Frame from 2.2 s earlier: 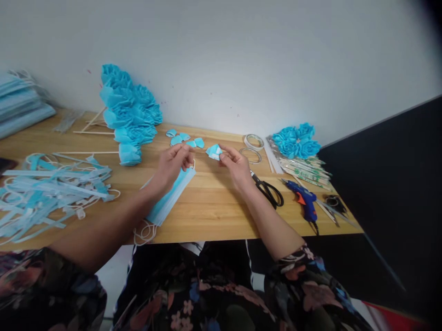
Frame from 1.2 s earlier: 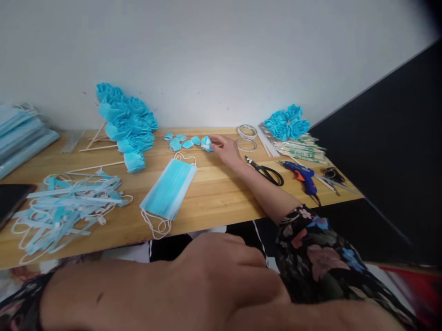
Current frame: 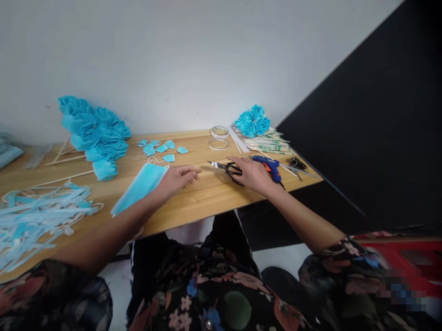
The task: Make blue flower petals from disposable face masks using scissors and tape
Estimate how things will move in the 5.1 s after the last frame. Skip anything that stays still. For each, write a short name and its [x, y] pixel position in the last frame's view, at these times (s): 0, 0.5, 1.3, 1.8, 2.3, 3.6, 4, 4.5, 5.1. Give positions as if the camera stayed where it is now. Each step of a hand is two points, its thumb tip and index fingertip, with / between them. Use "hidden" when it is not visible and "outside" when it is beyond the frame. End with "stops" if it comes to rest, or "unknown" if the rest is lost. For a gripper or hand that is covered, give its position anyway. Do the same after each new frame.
black-handled scissors: [229, 168] [230, 171] [226, 175] [235, 179] stops
left hand: [196, 174]/[200, 174] [197, 173]/[199, 174] [205, 174]/[206, 177] [204, 142]/[202, 144] [211, 144]/[212, 146] [212, 155]/[211, 157] [205, 149]/[205, 147] [208, 153]/[209, 155] [210, 153]/[209, 157]
right hand: [232, 172]/[228, 157] [223, 176]/[224, 161] [220, 179]/[218, 166] [229, 184]/[229, 172] [230, 183]/[230, 170] [235, 186]/[229, 168] [234, 187]/[229, 172] stops

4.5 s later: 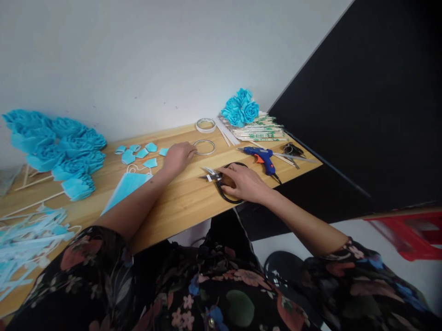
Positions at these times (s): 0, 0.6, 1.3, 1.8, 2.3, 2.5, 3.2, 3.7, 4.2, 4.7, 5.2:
left hand: [193, 151]/[195, 153] [194, 152]/[195, 156] [205, 179]/[203, 180] [193, 160]/[193, 164] [209, 181]/[203, 181] [206, 177]/[203, 180] [185, 143]/[186, 145] [192, 149]/[191, 152] [192, 149]/[194, 153] [193, 153]/[196, 148] [195, 157]/[197, 147]
right hand: [223, 186]/[216, 171] [223, 186]/[217, 171] [220, 186]/[216, 170] [219, 186]/[213, 172] [219, 183]/[214, 170] [219, 183]/[214, 170] [219, 184]/[213, 171] [219, 184]/[214, 171] [219, 184]/[213, 171] [219, 184]/[215, 171] [207, 145]/[207, 144]

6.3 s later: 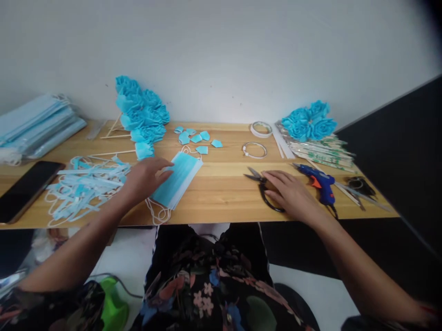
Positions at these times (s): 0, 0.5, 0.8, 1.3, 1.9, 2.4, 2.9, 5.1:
black-handled scissors: [264, 185] [275, 172] stops
blue mask-fabric petal: [217, 143] [217, 143] [216, 139] [214, 132] hidden hidden hidden hidden
blue mask-fabric petal: [202, 150] [202, 150] [202, 150] [202, 150] [202, 141] [208, 135] hidden hidden
left hand: [172, 170]/[172, 166] [173, 180]/[173, 173] [166, 182]/[169, 178] [185, 149]/[186, 151] [194, 156]/[198, 158] [196, 160]/[200, 162] stops
right hand: [267, 189]/[261, 174] [214, 161]/[207, 159] [221, 141]/[214, 138] [218, 138]/[213, 140] [210, 148]/[203, 147] [210, 133]/[206, 125] [204, 132]/[200, 126] unknown

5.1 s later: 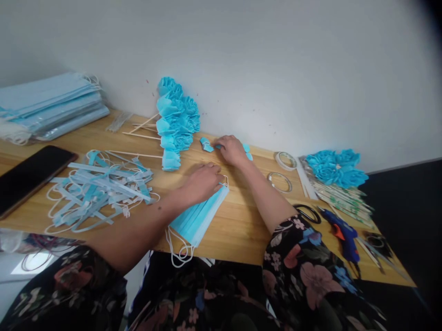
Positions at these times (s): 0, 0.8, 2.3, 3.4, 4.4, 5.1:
blue mask-fabric petal: hidden [220, 144] [221, 162] [212, 150] stops
blue disposable face mask: [199, 213] [199, 213] [199, 213] [196, 213] [208, 214] [247, 175]
left hand: [220, 183]/[220, 183] [216, 157]/[215, 164] [219, 165]/[216, 169] [217, 177]/[216, 175] unknown

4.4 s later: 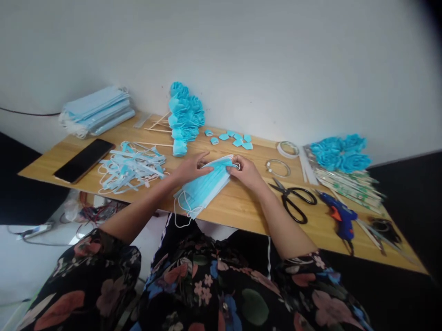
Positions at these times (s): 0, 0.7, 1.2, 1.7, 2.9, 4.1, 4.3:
blue disposable face mask: [207, 185] [234, 153] [246, 158] [230, 162] [235, 148] [238, 154] [239, 156]
blue disposable face mask: hidden [198, 192] [203, 188] [225, 170] [236, 150] [240, 154] [241, 155]
right hand: [227, 168]/[229, 166] [242, 156]/[240, 160] [251, 150]/[247, 152] [237, 155]/[239, 161] [240, 150]/[240, 154] [242, 158]/[239, 149] [238, 161]/[236, 152]

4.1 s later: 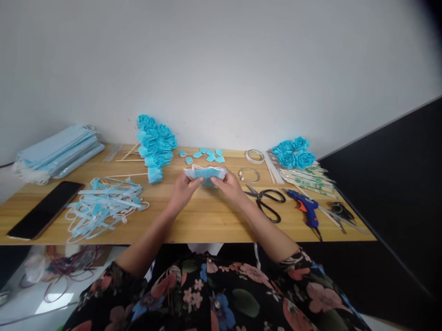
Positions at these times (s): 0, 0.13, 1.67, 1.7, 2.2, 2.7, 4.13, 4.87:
blue disposable face mask: [205, 174] [208, 174] [204, 182] [204, 182] [203, 182] [201, 177] [206, 190] [206, 193]
blue disposable face mask: [205, 175] [208, 175] [202, 183] [202, 183] [203, 182] [200, 177] [203, 190] [202, 193]
left hand: [204, 176]/[201, 173] [205, 180]/[202, 174] [197, 168]/[199, 174] [197, 168]/[200, 174] [201, 174]/[197, 171] [191, 165]/[191, 171] [204, 177]/[198, 180] [203, 174]/[199, 177]
right hand: [210, 176]/[208, 167] [209, 179]/[207, 169] [211, 171]/[212, 160] [211, 171]/[213, 160] [213, 169]/[209, 166] [209, 173]/[208, 177] [199, 183]/[201, 181] [202, 179]/[205, 185]

